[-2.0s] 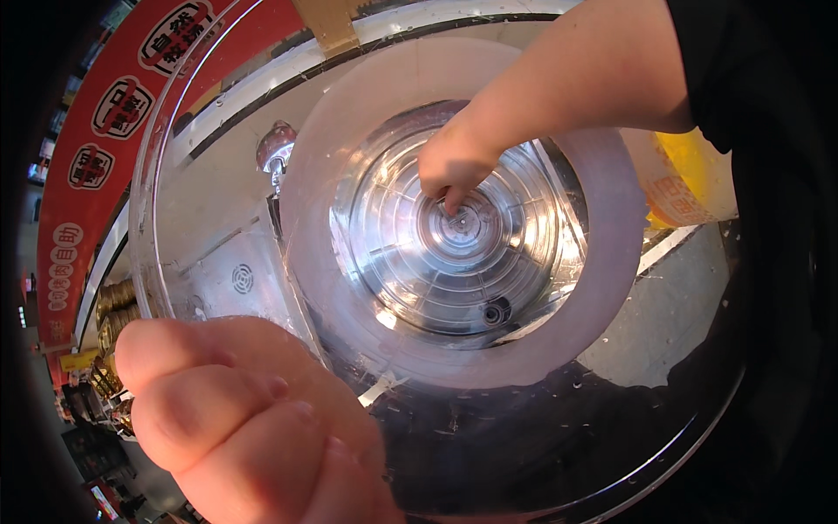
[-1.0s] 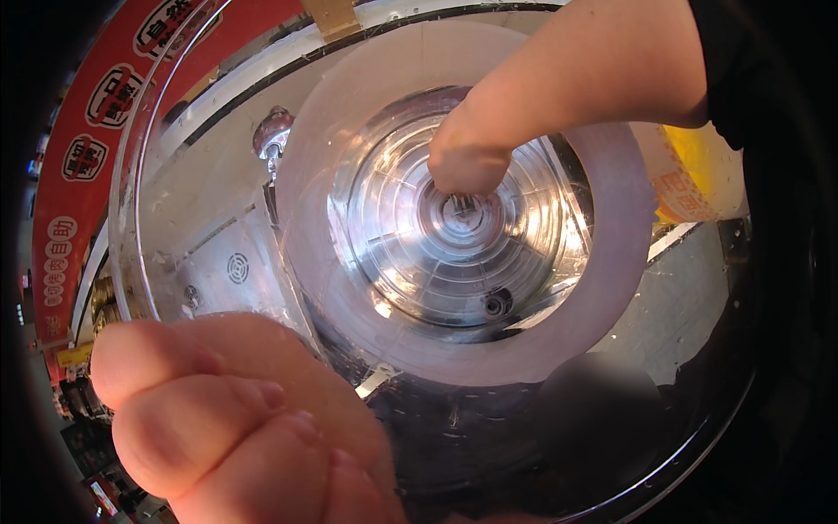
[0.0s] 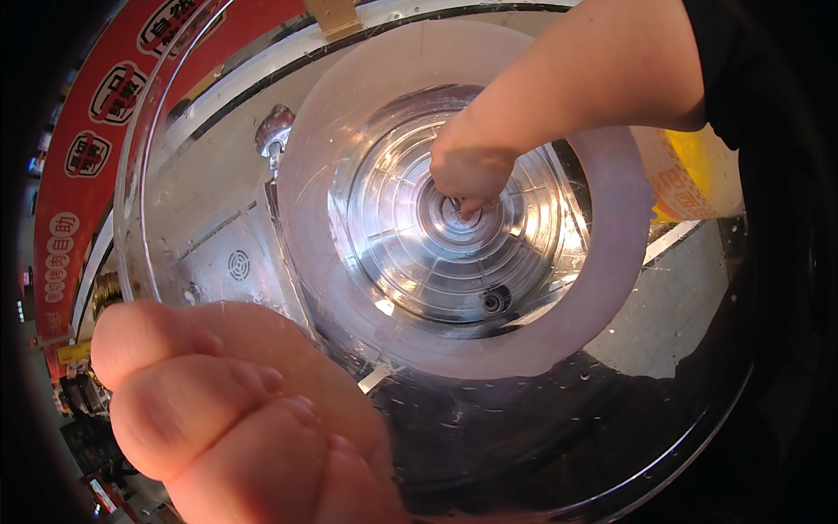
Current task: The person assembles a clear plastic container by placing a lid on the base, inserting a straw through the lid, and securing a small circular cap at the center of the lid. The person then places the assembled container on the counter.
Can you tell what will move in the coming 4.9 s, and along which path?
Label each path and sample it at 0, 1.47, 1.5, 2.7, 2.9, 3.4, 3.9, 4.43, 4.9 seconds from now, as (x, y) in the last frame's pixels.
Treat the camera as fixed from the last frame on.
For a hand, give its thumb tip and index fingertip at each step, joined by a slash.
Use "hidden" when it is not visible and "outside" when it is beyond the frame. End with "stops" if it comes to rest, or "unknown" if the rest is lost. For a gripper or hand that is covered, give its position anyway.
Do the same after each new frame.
left hand: (303, 498)/(298, 433) (336, 522)/(310, 434) (338, 522)/(312, 435) outside/(308, 438) outside/(311, 445) outside/(311, 434) unknown

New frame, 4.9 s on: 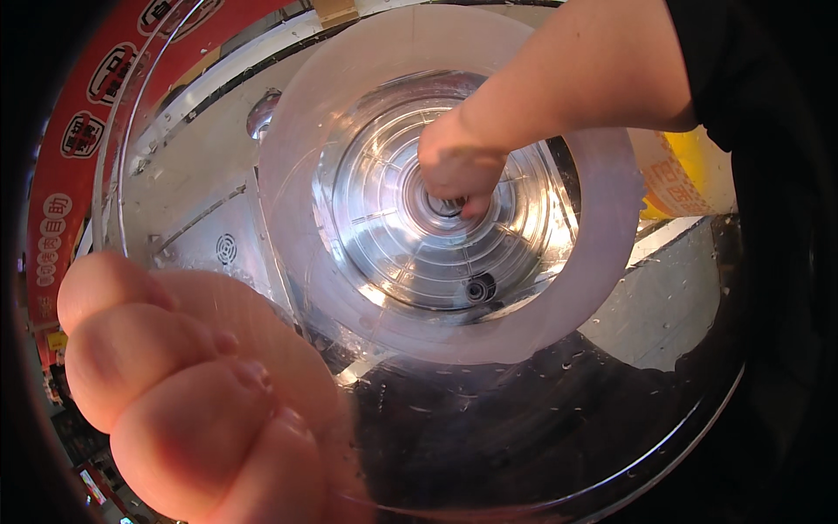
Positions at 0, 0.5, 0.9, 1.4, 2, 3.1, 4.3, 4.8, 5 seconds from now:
left hand: outside/(288, 409) outside/(285, 412) outside/(272, 401) outside/(255, 378) outside/(264, 398) (196, 434)/(148, 454) (180, 399)/(177, 398) unknown
right hand: (474, 209)/(472, 175) (448, 227)/(474, 183) (432, 177)/(453, 125) (592, 74)/(593, 14) (646, 46)/(624, 4) unknown

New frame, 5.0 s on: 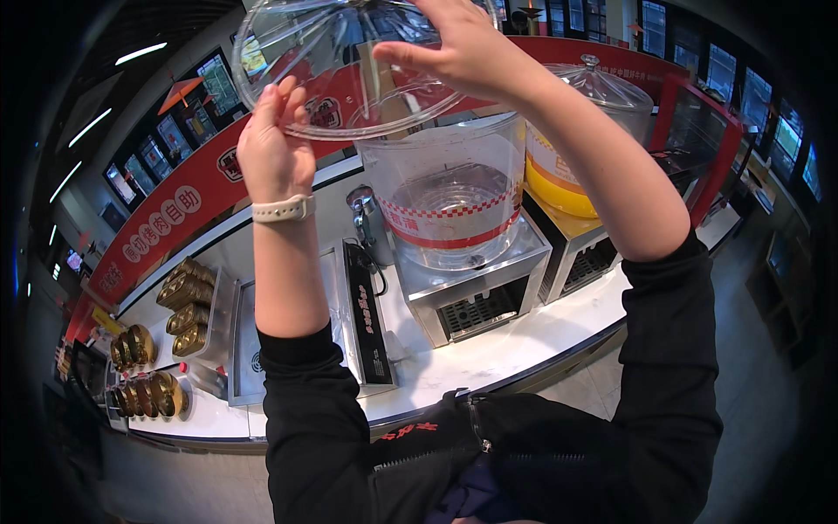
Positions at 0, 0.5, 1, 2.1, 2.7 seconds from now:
clear round plastic lid with knob: (363, 55) (420, 96) (425, 109) stops
left hand: (266, 92)/(279, 85) (359, 95)/(367, 99) (356, 120)/(347, 165) (354, 289)/(352, 280) (516, 415)/(519, 401)
right hand: (386, 49)/outside (412, 83)/(432, 82) (417, 95)/(439, 92) (538, 318)/(547, 324) (584, 441)/(585, 436)

